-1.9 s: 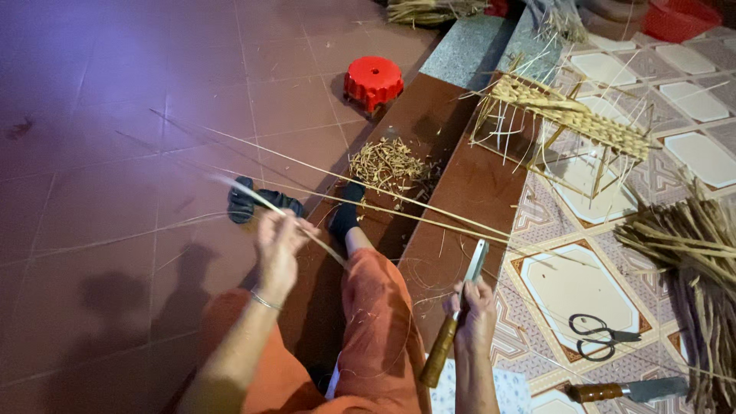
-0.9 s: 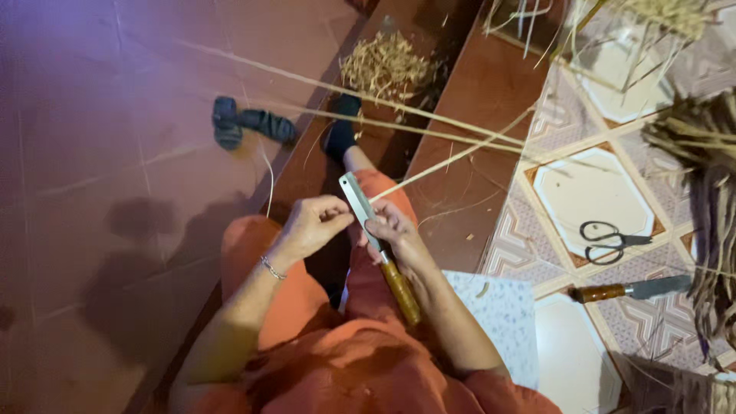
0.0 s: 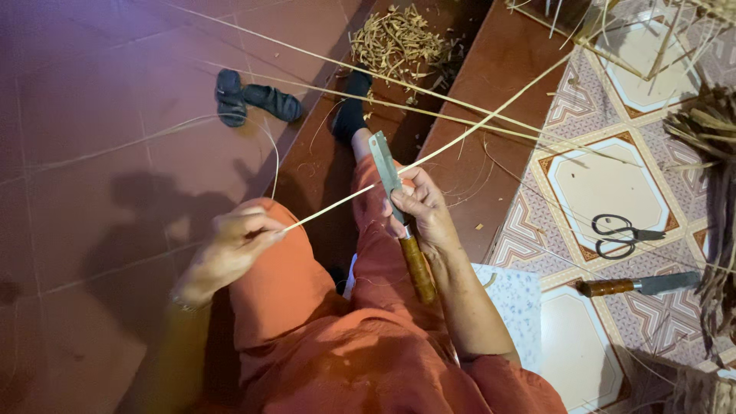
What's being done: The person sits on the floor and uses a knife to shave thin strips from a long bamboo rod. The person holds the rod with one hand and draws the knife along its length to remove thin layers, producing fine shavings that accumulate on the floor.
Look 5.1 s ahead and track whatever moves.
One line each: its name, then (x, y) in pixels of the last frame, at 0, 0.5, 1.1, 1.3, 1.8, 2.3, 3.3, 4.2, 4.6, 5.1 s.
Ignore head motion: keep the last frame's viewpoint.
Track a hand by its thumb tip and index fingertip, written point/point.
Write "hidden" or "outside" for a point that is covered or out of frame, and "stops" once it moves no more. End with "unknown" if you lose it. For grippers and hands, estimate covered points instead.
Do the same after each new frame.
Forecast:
wooden-handled cleaver knife with a hole in the blade: (401, 216) (397, 211) (362, 232) (378, 225) (423, 203) (374, 236) (382, 234) (413, 219) (425, 217) (440, 213)
thin flexible bamboo strip: (420, 162) (411, 163) (366, 188) (362, 195) (338, 201) (347, 209) (361, 214) (364, 205) stops
left hand: (283, 232)/(282, 229) (250, 249)/(252, 248) (333, 213)/(332, 205) (329, 217)/(329, 217) (264, 237)/(266, 238) (344, 216)/(343, 212) (355, 219)/(355, 216) (341, 225)/(344, 213) (346, 214)/(349, 218) (325, 221)/(330, 214)
right hand: (395, 195)/(394, 179) (393, 188)/(396, 177) (355, 211)/(359, 198) (372, 204)/(377, 190) (419, 181)/(425, 167) (367, 211)/(369, 201) (377, 212)/(382, 206) (408, 198)/(417, 195) (419, 195)/(426, 190) (437, 190)/(444, 186)

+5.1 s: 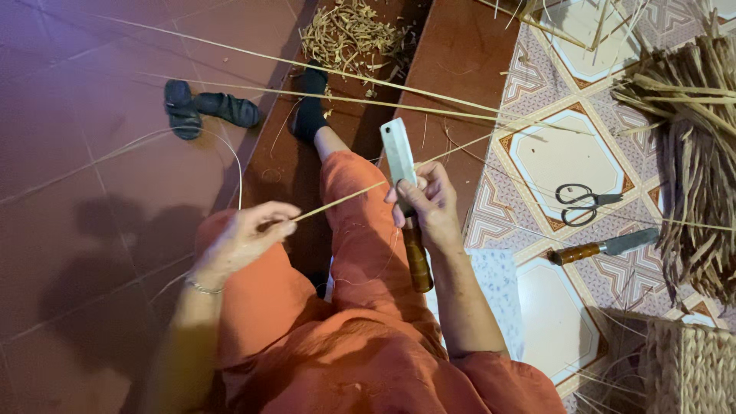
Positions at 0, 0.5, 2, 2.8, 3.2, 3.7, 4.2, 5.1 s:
wooden-handled cleaver knife with a hole in the blade: (408, 205) (412, 207) (408, 227) (459, 215) (380, 238) (377, 243) (429, 213) (399, 220)
thin flexible bamboo strip: (333, 204) (338, 206) (323, 188) (319, 210) (339, 215) (333, 213) (335, 204) (335, 211)
left hand: (295, 227)/(299, 220) (326, 213)/(330, 214) (333, 190)/(339, 188) (312, 222)/(321, 219) (339, 219)/(342, 226) (338, 219)/(341, 221) (308, 228)/(318, 224) (287, 242)/(298, 249)
right hand: (402, 182)/(409, 177) (408, 184)/(414, 176) (410, 209)/(408, 170) (461, 180)/(460, 142) (370, 221)/(361, 207) (372, 221)/(366, 200) (425, 191)/(421, 155) (394, 198)/(394, 189)

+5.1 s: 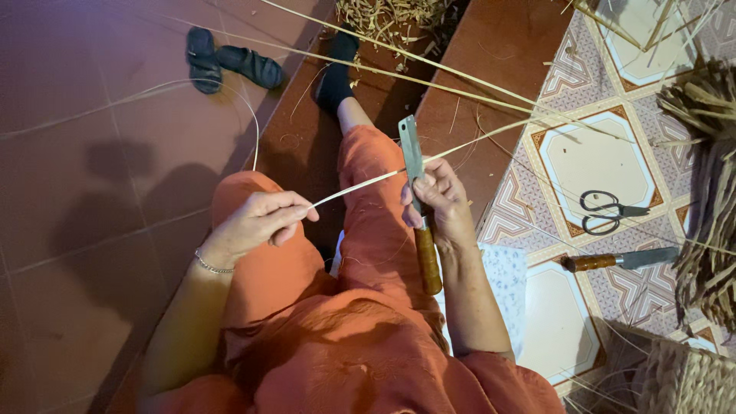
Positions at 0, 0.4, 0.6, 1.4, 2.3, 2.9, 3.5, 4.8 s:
wooden-handled cleaver knife with a hole in the blade: (421, 205) (449, 195) (381, 226) (418, 203) (434, 189) (433, 185) (445, 175) (469, 197)
thin flexible bamboo strip: (357, 186) (352, 168) (358, 182) (350, 185) (289, 130) (128, 235) (222, 135) hidden
long stiff bamboo rod: (379, 71) (379, 71) (379, 71) (379, 71) (379, 71) (379, 71) (379, 71) (392, 105)
left hand: (304, 211)/(313, 220) (299, 202)/(304, 203) (320, 206)/(327, 210) (255, 226)/(260, 235) (158, 224)/(167, 218) (47, 166)/(33, 158) (227, 115)/(215, 104) (391, 86)/(388, 84)
right hand: (420, 181)/(421, 171) (447, 173)/(449, 143) (373, 207)/(368, 178) (413, 176)/(414, 164) (434, 164)/(432, 133) (432, 159)/(425, 136) (443, 143)/(438, 131) (481, 169)/(476, 155)

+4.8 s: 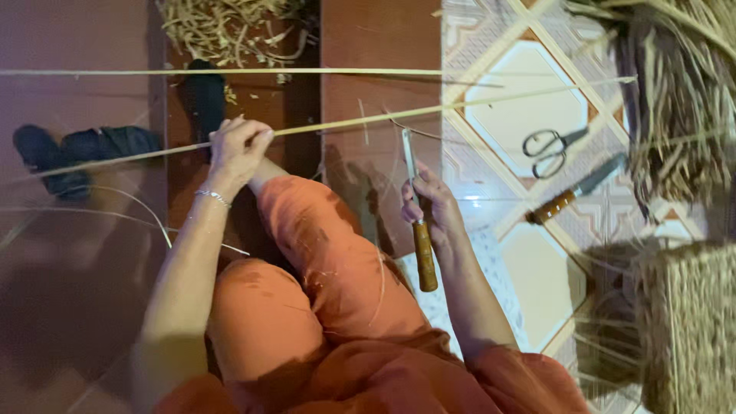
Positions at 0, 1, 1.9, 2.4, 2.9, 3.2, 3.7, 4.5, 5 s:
wooden-handled cleaver knife with a hole in the blade: (417, 209) (457, 254) (380, 270) (376, 280) (392, 267) (358, 291) (381, 270) (411, 244) (399, 251)
long pale bamboo strip: (587, 161) (535, 199) (490, 214) (470, 227) (474, 229) (434, 246) (441, 229) (446, 226) (443, 233)
long stiff bamboo rod: (293, 130) (276, 111) stops
left hand: (279, 124)/(275, 122) (433, 159)/(438, 148) (277, 261)/(272, 265) (234, 306)/(233, 308) (210, 309)/(208, 301) (307, 292)/(305, 281) (279, 288)/(279, 287) (171, 336)/(176, 339) (159, 334)/(165, 309)
right hand: (416, 178)/(405, 157) (465, 222)/(450, 201) (369, 253)/(361, 229) (369, 254)/(363, 234) (385, 244)/(384, 229) (351, 273)/(350, 260) (375, 252)/(372, 236) (412, 221)/(413, 212) (393, 233)/(397, 222)

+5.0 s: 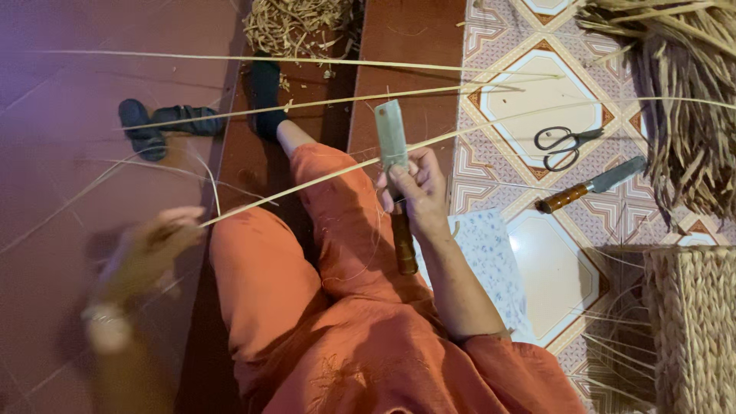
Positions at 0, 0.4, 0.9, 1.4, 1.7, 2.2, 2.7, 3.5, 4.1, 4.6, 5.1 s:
wooden-handled cleaver knife with a hole in the blade: (398, 186) (353, 215) (365, 211) (400, 195) (386, 204) (387, 202) (354, 222) (385, 196) (380, 203) (378, 217) (376, 221)
long pale bamboo strip: (425, 143) (393, 160) (398, 159) (406, 153) (406, 156) (391, 153) (384, 140) (399, 150) (402, 151) (406, 168) (405, 170)
left hand: (198, 231)/(206, 216) (315, 195)/(311, 193) (291, 206)/(291, 207) (262, 215)/(262, 214) (291, 218)/(293, 210) (302, 213)/(307, 213) (298, 213)/(303, 210) (280, 235)/(287, 236) (275, 236)/(280, 212) (343, 197)/(351, 197) (338, 152)/(339, 152)
right hand: (393, 168)/(398, 161) (346, 200)/(346, 187) (361, 189)/(361, 179) (399, 172)/(399, 163) (381, 185)/(383, 174) (382, 181)/(381, 167) (342, 209)/(340, 180) (384, 180)/(378, 162) (375, 188)/(369, 170) (370, 205)/(362, 186) (366, 208)/(359, 195)

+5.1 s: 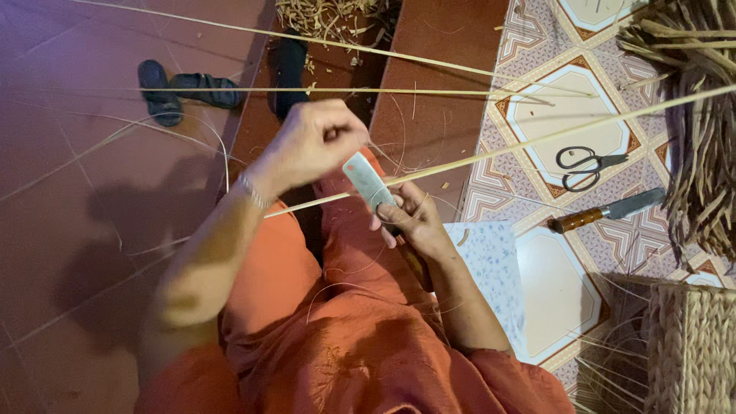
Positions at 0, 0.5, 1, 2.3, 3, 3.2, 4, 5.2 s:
wooden-handled cleaver knife with a hole in the blade: (389, 221) (401, 212) (412, 200) (383, 208) (418, 187) (426, 183) (449, 169) (396, 193)
long pale bamboo strip: (425, 173) (433, 161) (426, 155) (369, 180) (360, 180) (356, 181) (338, 179) (335, 188)
left hand: (362, 146)/(363, 146) (327, 189)/(320, 162) (312, 207)/(317, 204) (305, 212)/(307, 203) (286, 209)/(291, 211) (263, 215)/(266, 218) (195, 227)/(202, 234) (315, 198)/(318, 201)
right hand: (381, 206)/(375, 192) (393, 192)/(389, 171) (408, 182)/(407, 160) (377, 191)/(377, 182) (415, 168)/(414, 157) (425, 165)/(424, 153) (450, 150)/(451, 139) (394, 179)/(397, 168)

